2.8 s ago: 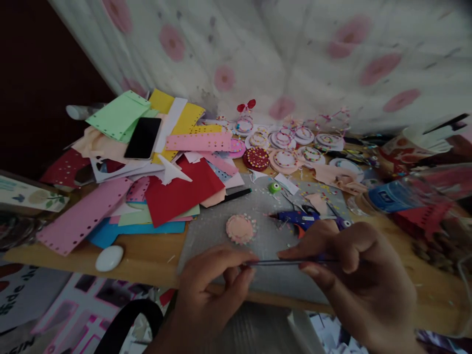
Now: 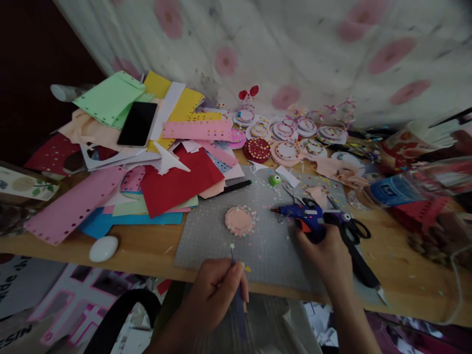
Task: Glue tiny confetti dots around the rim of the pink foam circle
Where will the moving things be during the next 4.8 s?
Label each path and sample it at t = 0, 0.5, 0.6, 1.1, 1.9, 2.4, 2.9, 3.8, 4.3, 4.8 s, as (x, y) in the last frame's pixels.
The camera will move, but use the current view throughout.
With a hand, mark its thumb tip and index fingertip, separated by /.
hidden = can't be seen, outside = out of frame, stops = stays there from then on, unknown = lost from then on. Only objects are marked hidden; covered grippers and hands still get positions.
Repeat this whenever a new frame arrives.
purple tweezers: (239, 295) (252, 296) (253, 298) (253, 298) (253, 297) (247, 284) (258, 282) (273, 255) hidden hidden
blue hot glue gun: (305, 215) (326, 243) (323, 243) (323, 245) (322, 242) (305, 215) stops
tiny whitish confetti dot: (232, 246) (250, 249) (251, 250) (252, 251) (253, 250) (241, 240) (242, 234) (247, 225) hidden hidden
left hand: (242, 260)/(246, 304) (256, 268)/(256, 309) (258, 270)/(257, 311) (260, 270)/(256, 312) (259, 270)/(256, 311) (252, 252)/(253, 295) (257, 242)/(243, 275) (224, 221)/(227, 236) (236, 225)/(234, 230) (237, 226)/(234, 230)
right hand: (298, 227)/(317, 227) (307, 256)/(334, 254) (307, 256)/(332, 254) (310, 257)/(333, 254) (308, 255)/(333, 249) (300, 228)/(320, 219) (256, 277)/(252, 279) (269, 255)/(276, 268) unknown

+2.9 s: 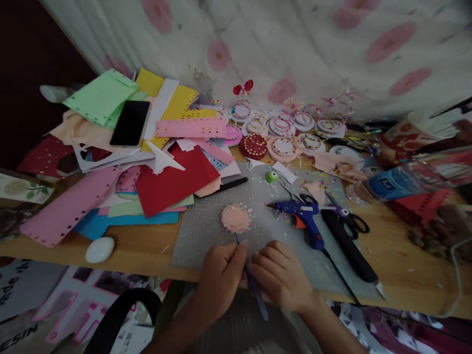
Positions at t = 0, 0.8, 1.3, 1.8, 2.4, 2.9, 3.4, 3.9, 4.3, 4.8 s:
purple tweezers: (252, 280) (268, 253) hidden hidden (264, 263) (265, 262) (285, 228) (273, 237) stops
tiny whitish confetti dot: (236, 232) (242, 223) hidden hidden (241, 231) (242, 230) hidden hidden hidden hidden
left hand: (251, 240)/(238, 274) (218, 219)/(222, 234) (231, 223)/(230, 228) (232, 224)/(230, 228) (231, 224)/(230, 228) (231, 225)/(230, 227) (231, 226)/(229, 231) stops
right hand: (250, 275)/(247, 277) (264, 252)/(270, 266) unknown

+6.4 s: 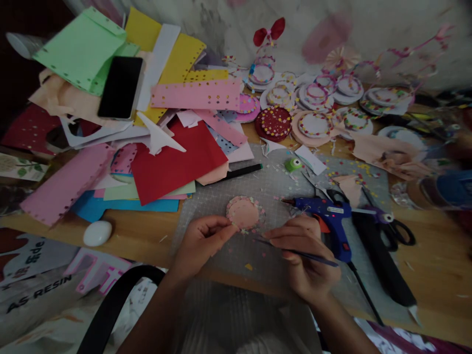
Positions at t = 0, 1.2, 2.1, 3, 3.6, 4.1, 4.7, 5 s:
purple tweezers: (292, 250) (290, 249) (310, 243) (310, 288) (282, 271) (279, 266) (335, 326) (340, 316)
left hand: (237, 226)/(235, 229) (238, 226)/(235, 231) (235, 223)/(233, 230) (216, 248)/(225, 259) (203, 235)/(213, 245) (204, 236)/(214, 246) (256, 277)/(266, 274) (259, 275)/(263, 277)
right hand: (284, 251)/(270, 245) (283, 250)/(270, 246) (302, 245)/(294, 239) (295, 273)/(290, 278) (270, 264)/(265, 269) (268, 259)/(263, 264) (296, 303)/(319, 332) (306, 297)/(334, 319)

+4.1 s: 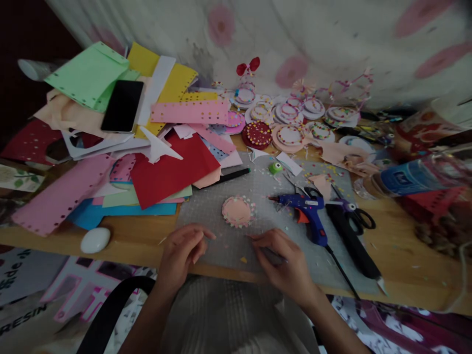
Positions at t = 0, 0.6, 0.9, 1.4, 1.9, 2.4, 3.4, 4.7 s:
purple tweezers: (269, 252) (307, 276) (310, 267) (299, 257) (305, 257) (309, 263) (216, 256) (238, 273)
blue hot glue gun: (305, 206) (305, 206) (305, 206) (305, 206) (305, 206) (305, 206) (305, 206) (331, 234)
tiny pink confetti dot: hidden (248, 250) (254, 252) (254, 254) (257, 253) (257, 253) (201, 211) (250, 238)
left hand: (203, 230)/(212, 239) (250, 257)/(258, 255) (251, 253)/(255, 256) (251, 256)/(254, 258) (251, 253)/(254, 258) (253, 254)/(254, 258) (213, 223)/(218, 252) (248, 260)/(225, 285)
right hand: (260, 248)/(256, 251) (281, 269)/(296, 280) (287, 260)/(305, 269) (289, 256)/(297, 254) (294, 255)/(302, 256) (290, 259)/(307, 262) (293, 254)/(282, 245) (306, 244)/(333, 233)

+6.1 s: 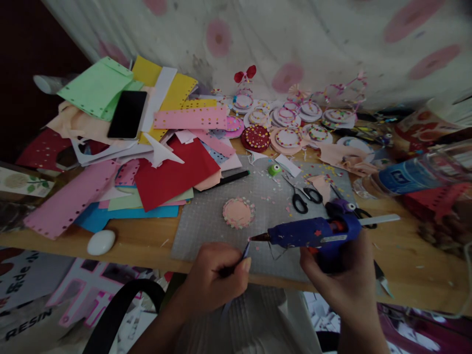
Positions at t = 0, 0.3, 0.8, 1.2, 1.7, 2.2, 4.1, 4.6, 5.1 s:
purple tweezers: (237, 272) (238, 272) (238, 272) (238, 271) (229, 276) (233, 259) hidden (275, 229) (273, 230)
blue hot glue gun: (319, 234) (319, 234) (319, 234) (317, 233) (309, 211) stops
pink foam circle with dotted rim: (237, 212) (237, 212) (237, 212) (237, 212) (237, 212) (237, 212) (233, 201) stops
tiny pink confetti dot: (249, 239) (249, 239) (249, 239) (249, 238) (229, 227) (224, 216) hidden (239, 210) hidden
left hand: (246, 260)/(222, 278) (245, 259)/(221, 278) (246, 259)/(223, 278) (244, 260)/(220, 280) (234, 245)/(226, 277) (234, 225)/(229, 255) (224, 195)/(229, 189) (228, 206)/(228, 207) (233, 211)/(231, 216)
right hand: (302, 246)/(323, 238) (302, 245)/(324, 239) (302, 245)/(323, 238) (300, 243)/(322, 235) (298, 221)/(315, 218) (251, 264)/(259, 266) unknown

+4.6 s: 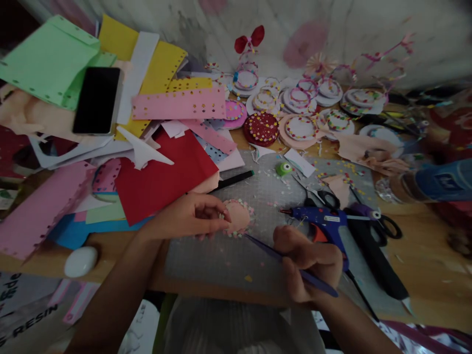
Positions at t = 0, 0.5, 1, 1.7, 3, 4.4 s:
purple tweezers: (291, 265) (288, 263) (287, 261) (286, 261) (288, 258) (296, 253)
left hand: (229, 224)/(229, 223) (235, 230)/(233, 233) (237, 233)/(232, 236) (240, 231)/(231, 238) (243, 233)/(232, 238) (241, 227)/(230, 237)
right hand: (283, 257)/(304, 278) (277, 262)/(301, 274) (274, 257)/(296, 271) (274, 259)/(294, 269) (284, 249)/(297, 261) (292, 247)/(300, 248)

